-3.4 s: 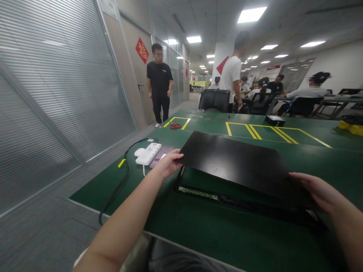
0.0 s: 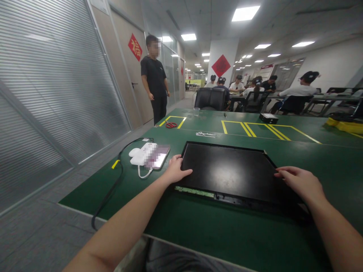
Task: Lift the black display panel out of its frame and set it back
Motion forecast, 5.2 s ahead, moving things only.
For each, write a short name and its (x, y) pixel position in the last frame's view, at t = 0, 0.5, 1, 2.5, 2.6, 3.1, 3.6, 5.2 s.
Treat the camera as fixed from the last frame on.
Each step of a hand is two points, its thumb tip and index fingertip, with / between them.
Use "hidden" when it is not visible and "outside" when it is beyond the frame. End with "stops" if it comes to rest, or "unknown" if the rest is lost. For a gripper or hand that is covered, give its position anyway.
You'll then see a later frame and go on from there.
black display panel: (227, 170) (227, 170) (228, 172) (226, 166) (226, 164) (225, 164) (224, 165) (248, 160)
left hand: (192, 172)/(186, 164) (189, 170)/(185, 160) (179, 166)/(180, 162) (186, 157)/(178, 150) (186, 157)/(182, 150) (187, 158)/(188, 150) unknown

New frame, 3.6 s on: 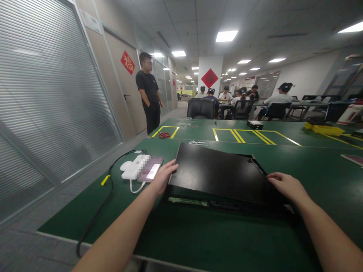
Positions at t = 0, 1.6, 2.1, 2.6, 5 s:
black display panel: (218, 172) (239, 166) (270, 163) (301, 160) (261, 158)
right hand: (270, 178)/(267, 180) (302, 178)/(302, 172) unknown

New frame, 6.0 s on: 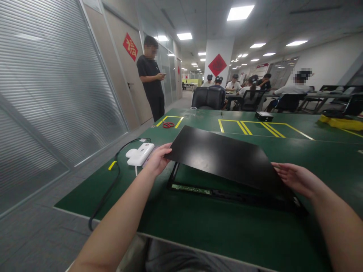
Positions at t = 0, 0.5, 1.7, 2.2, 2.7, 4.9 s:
black display panel: (223, 156) (219, 157) (224, 163) (224, 164) (224, 164) (225, 167)
left hand: (172, 152)/(175, 145) (172, 156)/(172, 149) (180, 166)/(178, 157) (179, 166)/(179, 158) (183, 165)/(183, 157) (181, 167)/(181, 166)

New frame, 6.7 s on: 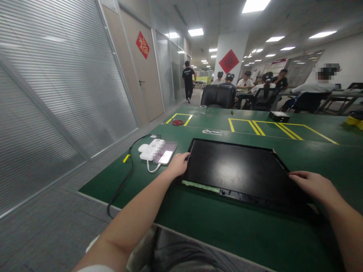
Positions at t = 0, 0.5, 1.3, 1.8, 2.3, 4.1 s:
black display panel: (237, 168) (236, 166) (235, 165) (234, 163) (234, 164) (246, 151)
left hand: (184, 161)/(190, 154) (187, 161)/(193, 151) (190, 155)/(188, 149) (193, 152)/(188, 148) (195, 150)/(194, 151) (188, 148)/(193, 137)
right hand: (290, 174)/(289, 177) (289, 174)/(290, 178) (288, 175)/(289, 180) (288, 175)/(288, 180) (288, 176)/(286, 180) (312, 164)/(302, 159)

